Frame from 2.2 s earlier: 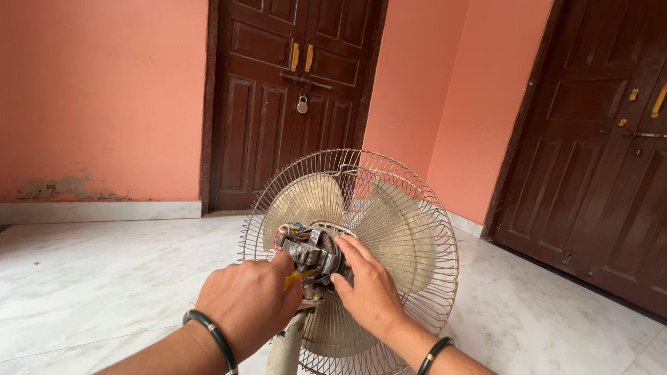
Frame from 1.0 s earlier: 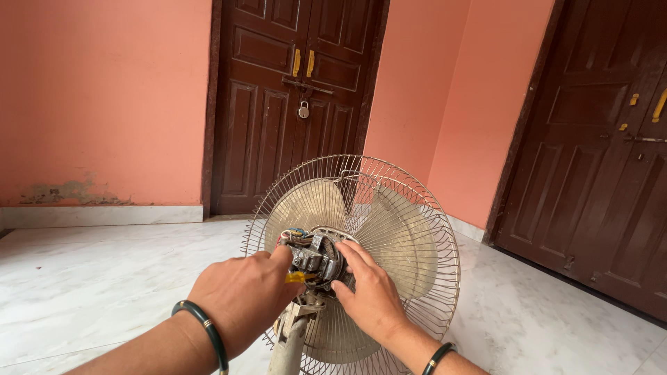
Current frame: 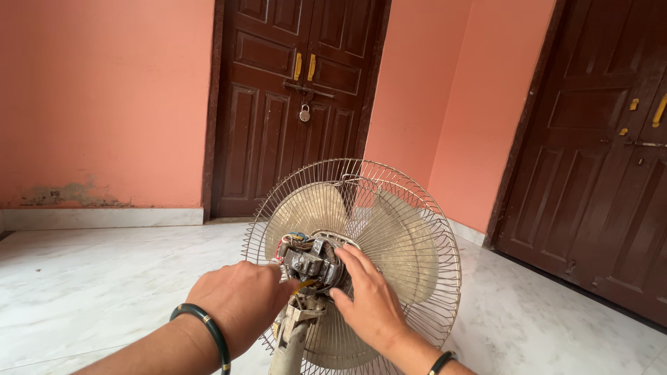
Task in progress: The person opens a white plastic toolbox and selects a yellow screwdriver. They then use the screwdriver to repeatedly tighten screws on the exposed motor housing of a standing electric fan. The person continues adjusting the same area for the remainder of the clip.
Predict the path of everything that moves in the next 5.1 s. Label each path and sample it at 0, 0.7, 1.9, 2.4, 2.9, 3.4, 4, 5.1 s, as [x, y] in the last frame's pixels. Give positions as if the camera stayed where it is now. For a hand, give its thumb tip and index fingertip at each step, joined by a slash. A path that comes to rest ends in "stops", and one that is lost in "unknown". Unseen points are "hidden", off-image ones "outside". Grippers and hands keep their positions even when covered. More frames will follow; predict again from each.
left hand: [295, 292]/[265, 297] [295, 306]/[274, 282] [289, 293]/[268, 312] [293, 287]/[267, 307] [295, 301]/[276, 284] [280, 302]/[278, 282] [272, 298]/[283, 276] [274, 298]/[275, 282]

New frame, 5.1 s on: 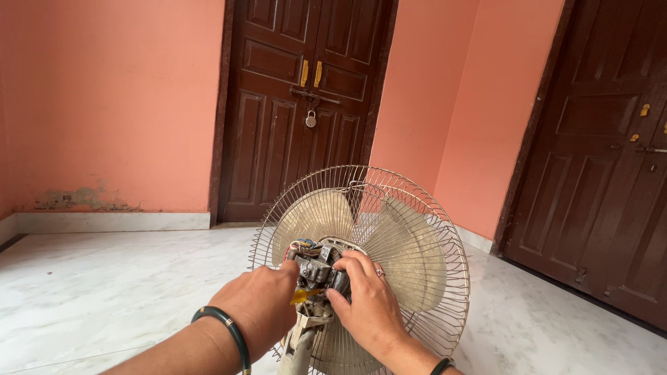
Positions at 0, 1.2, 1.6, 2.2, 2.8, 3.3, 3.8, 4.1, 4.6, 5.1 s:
yellow-handled screwdriver: [299, 296] [289, 284] [290, 287] [295, 289] [299, 286] [302, 290] [306, 284] [304, 287] [301, 292] [301, 296]
left hand: [280, 305]/[281, 288] [288, 289]/[265, 291] [292, 294]/[267, 296] [296, 294]/[270, 297] [295, 296]/[280, 288] [297, 296]/[282, 291] [302, 291]/[292, 272] [309, 294]/[284, 280] [291, 302]/[276, 303] [281, 309]/[277, 295]
right hand: [330, 294]/[339, 266] [331, 293]/[333, 283] [331, 292]/[330, 283] [328, 291]/[328, 283] [334, 293]/[338, 273] [335, 292]/[338, 273] [334, 292]/[336, 275] stops

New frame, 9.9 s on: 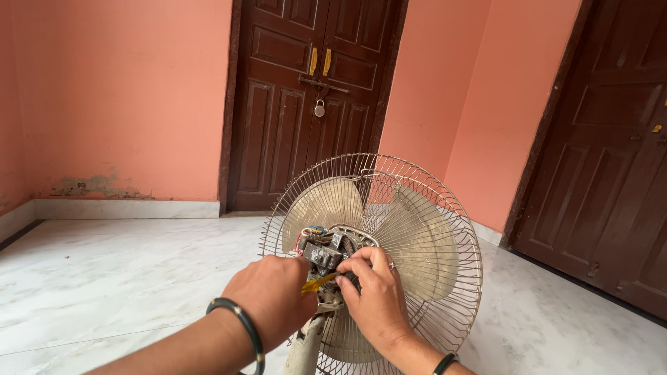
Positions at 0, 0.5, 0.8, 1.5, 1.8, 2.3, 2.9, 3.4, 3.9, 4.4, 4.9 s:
yellow-handled screwdriver: [310, 286] [315, 286] [314, 286] [324, 278] [315, 284] [322, 282] [316, 287] [308, 350] outside outside outside
left hand: [309, 298]/[293, 293] [307, 298]/[294, 296] [309, 298]/[294, 299] [317, 285]/[303, 276] [305, 294]/[301, 277] [314, 281]/[298, 296] [314, 276]/[295, 291] [310, 365]/[283, 374] outside outside outside
right hand: [341, 282]/[344, 271] [341, 281]/[346, 270] [341, 281]/[345, 270] [342, 282]/[345, 269] [342, 282]/[345, 269] [342, 281]/[345, 270] [342, 284]/[347, 273] [337, 360]/[337, 351] outside outside outside

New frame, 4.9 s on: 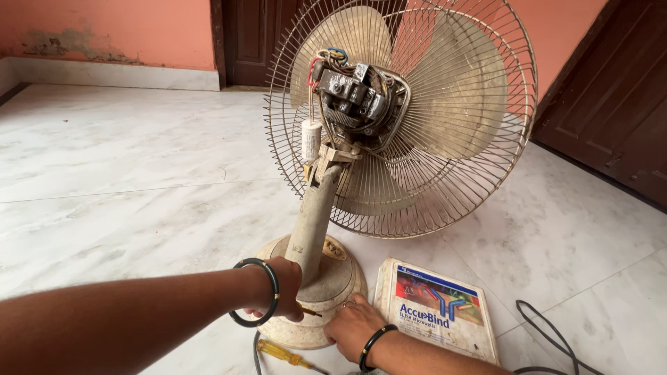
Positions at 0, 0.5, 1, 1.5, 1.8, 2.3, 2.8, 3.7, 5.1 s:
yellow-handled screwdriver: [304, 309] [310, 287] [345, 189] [358, 99] [344, 76] [349, 123] [345, 101] hidden [352, 103]
left hand: [298, 320]/[268, 311] [304, 295]/[275, 285] [348, 202]/[342, 185] [369, 109]/[380, 80] [343, 89]/[354, 64] [340, 131]/[352, 116] [335, 113]/[344, 94] [324, 117]/[353, 96] [321, 127]/[325, 111]
right hand: [344, 338]/[337, 345] [344, 316]/[341, 319] [360, 217]/[371, 207] [386, 116]/[397, 85] [387, 144]/[404, 88] [383, 161]/[399, 90] [388, 161]/[398, 87] [376, 150]/[392, 80] [375, 148]/[391, 82]

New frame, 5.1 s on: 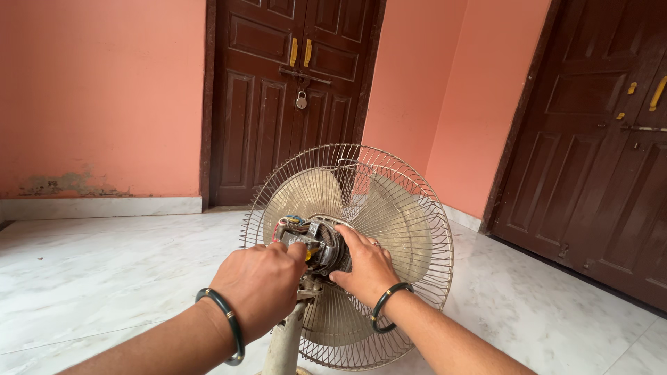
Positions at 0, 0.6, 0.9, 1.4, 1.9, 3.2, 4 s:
left hand: [284, 277]/[287, 262] [292, 268]/[290, 264] [295, 267]/[289, 259] [296, 276]/[292, 280] [310, 252]/[291, 267] [287, 262]/[284, 260] [291, 259]/[289, 264]

